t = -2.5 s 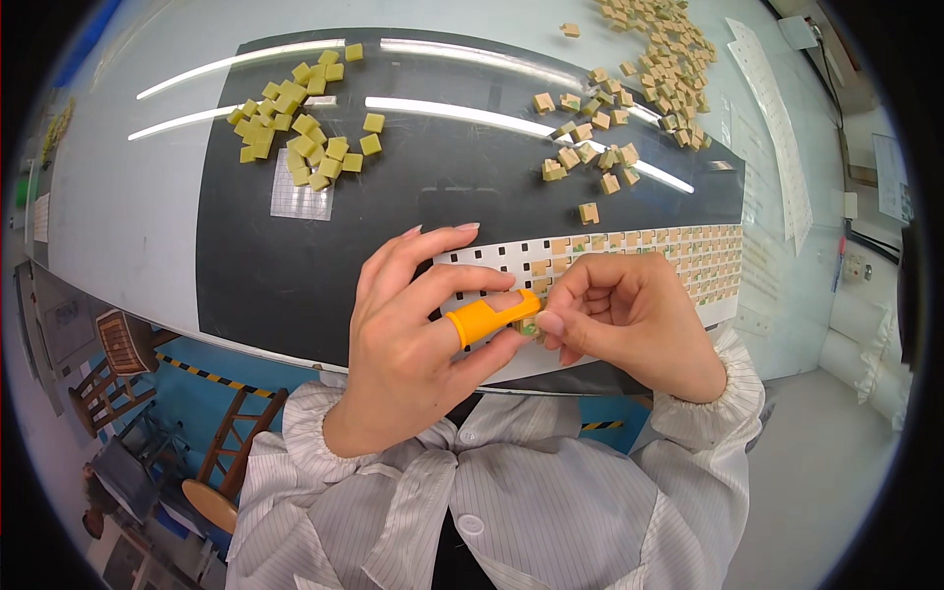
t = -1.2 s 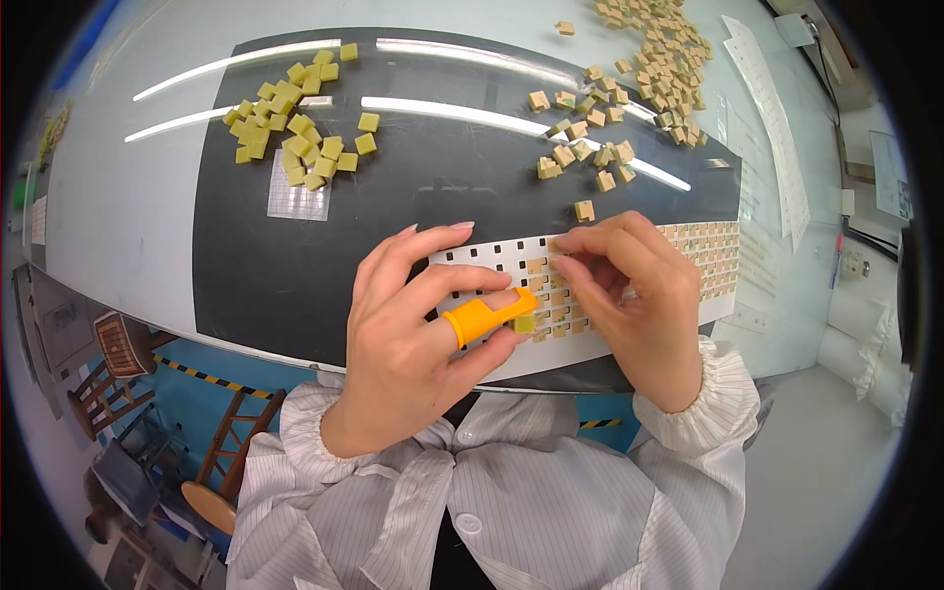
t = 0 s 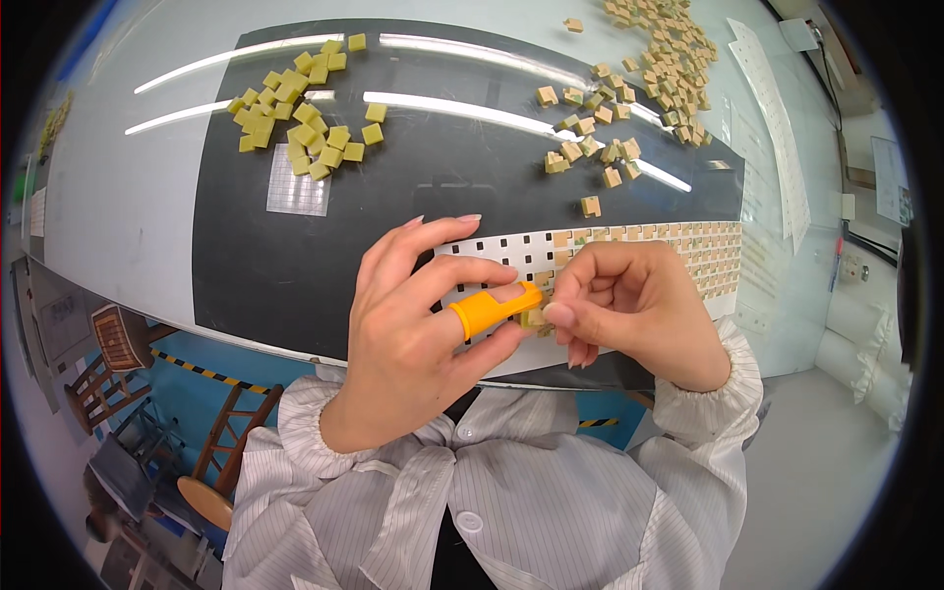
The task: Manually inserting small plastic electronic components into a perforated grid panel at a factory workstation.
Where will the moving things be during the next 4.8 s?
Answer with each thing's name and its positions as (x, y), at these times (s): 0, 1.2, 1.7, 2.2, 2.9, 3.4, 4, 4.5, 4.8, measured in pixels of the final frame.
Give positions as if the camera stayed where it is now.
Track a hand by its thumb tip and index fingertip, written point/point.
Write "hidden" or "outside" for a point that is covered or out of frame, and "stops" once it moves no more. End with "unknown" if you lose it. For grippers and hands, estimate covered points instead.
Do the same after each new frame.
small yellow cube: (533, 319) (533, 322) (533, 320) (533, 321) (598, 246) (622, 171) stops
right hand: (551, 311)/(565, 309) (538, 326)/(555, 320) (542, 303)/(560, 303) (543, 318)/(553, 315) (573, 285)/(586, 253) (563, 293)/(567, 276) (562, 299)/(574, 302) unknown

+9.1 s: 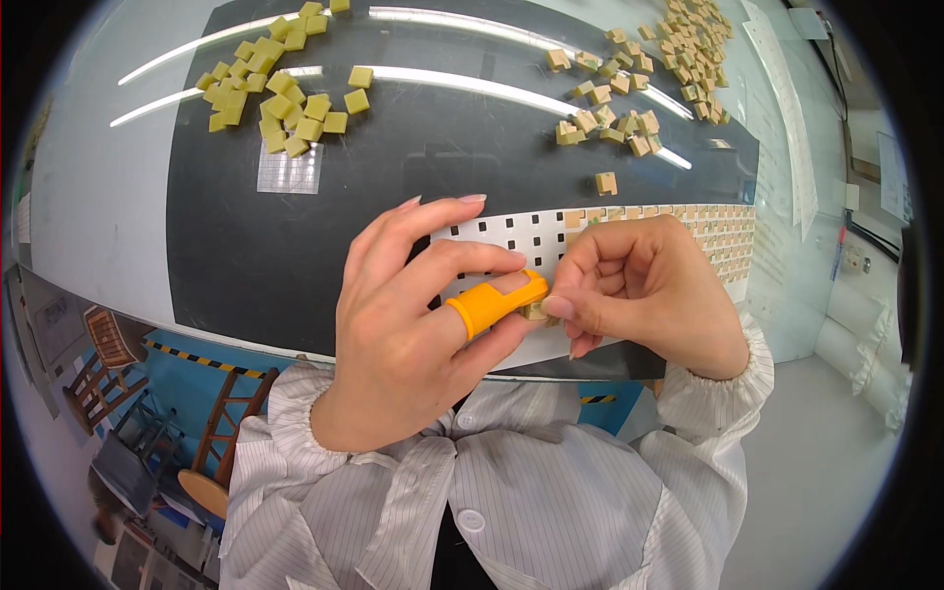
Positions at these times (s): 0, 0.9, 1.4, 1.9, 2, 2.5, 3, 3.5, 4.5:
right hand: (557, 307)/(562, 309) (573, 293)/(580, 276) (561, 317)/(576, 299) (583, 306)/(598, 297) (597, 274)/(608, 272) (546, 309)/(561, 305) (545, 309)/(563, 303) (544, 308)/(564, 303) (543, 305)/(556, 294)

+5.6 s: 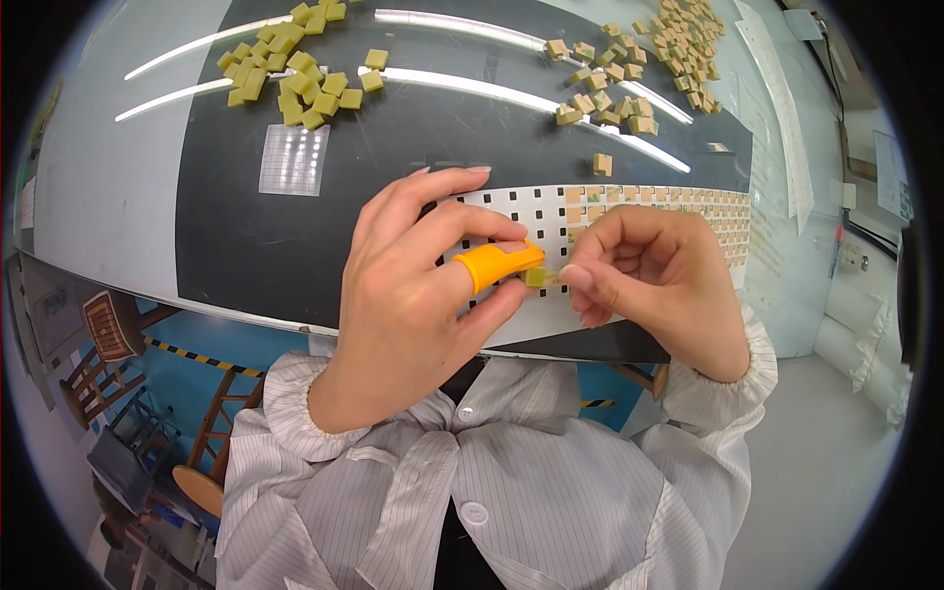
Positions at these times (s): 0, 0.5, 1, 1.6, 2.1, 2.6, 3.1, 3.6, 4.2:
small yellow cube: (535, 276) (534, 281) (533, 281) (533, 275) (598, 171) hidden hidden hidden hidden
handful of yellow cubes: (311, 103) (311, 103) (311, 103) (311, 103) (311, 103) (311, 103) (333, 100) (346, 94) (318, 103)
right hand: (566, 276)/(575, 276) (548, 275)/(561, 279) (548, 277)/(559, 278) (532, 289)/(557, 282) (603, 184)/(618, 172) (624, 127)/(626, 108) (384, 108)/(353, 88) (368, 112)/(359, 83) (336, 115)/(329, 91)

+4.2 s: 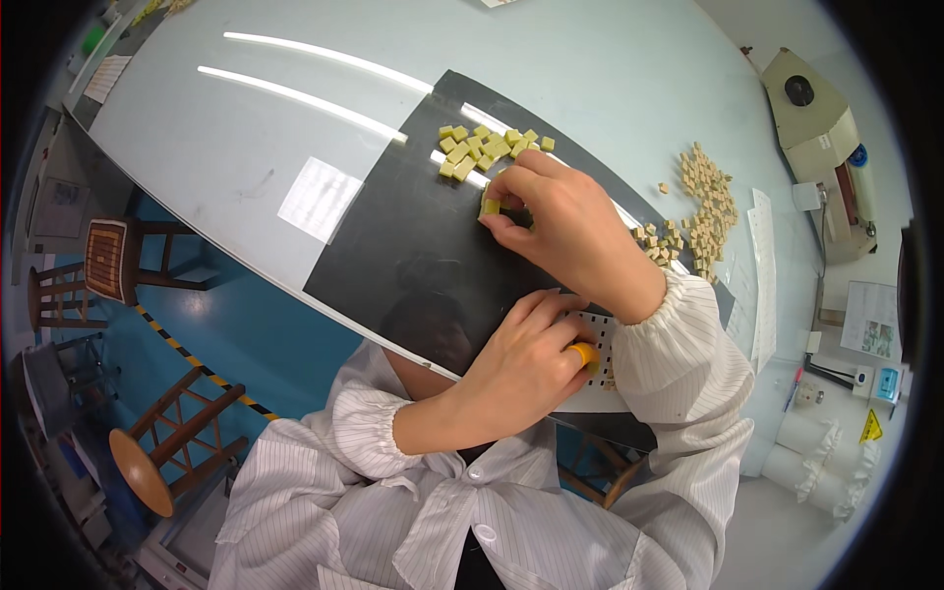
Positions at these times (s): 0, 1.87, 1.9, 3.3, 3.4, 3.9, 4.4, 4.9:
white perforated sticker sheet: (605, 369) (605, 369) (605, 369) (605, 369) (605, 369) (621, 358) stops
small yellow cube: hidden (584, 363) (585, 363) (597, 383) stops
left hand: (580, 373)/(583, 355) (564, 367)/(573, 350) (564, 367)/(573, 350) (581, 391)/(593, 369) (577, 389)/(594, 369) (580, 391)/(585, 375) stops
right hand: (499, 220)/(504, 202) (622, 391)/(639, 366) (623, 392)/(639, 370) (613, 401)/(622, 381) (615, 405)/(621, 385) (622, 390)/(632, 380) (599, 399)/(612, 387) (601, 394)/(614, 388)

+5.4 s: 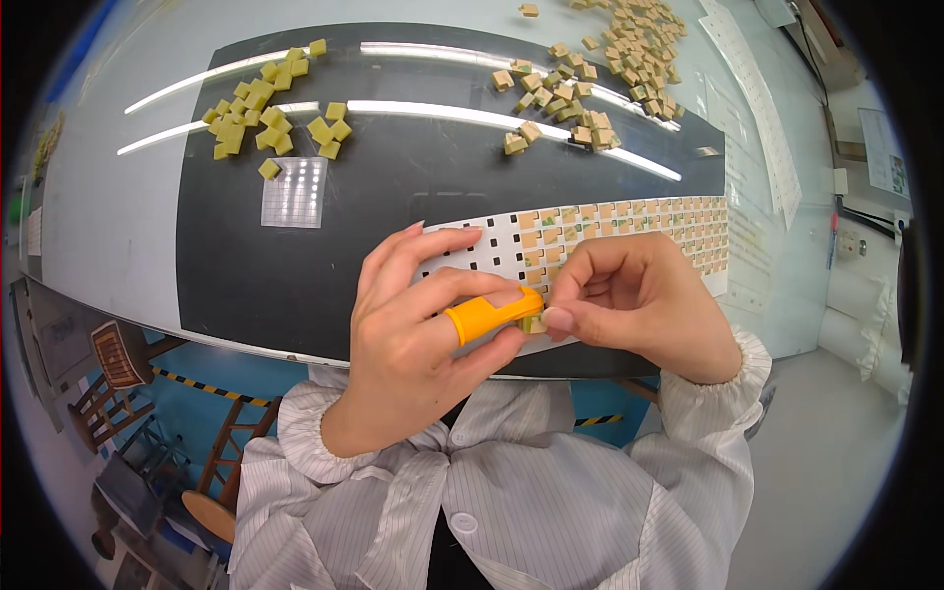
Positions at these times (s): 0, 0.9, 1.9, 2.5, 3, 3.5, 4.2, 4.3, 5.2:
small yellow cube: hidden hidden hidden hidden (536, 323) (532, 327) (534, 326) (535, 326) (586, 252)
right hand: (552, 324)/(557, 314) (547, 327)/(555, 320) (540, 331)/(554, 317) (574, 321)/(577, 304) (574, 319)/(581, 303) (577, 322)/(591, 317) (550, 322)/(553, 322) (551, 322)/(555, 324) (563, 295)/(572, 269)

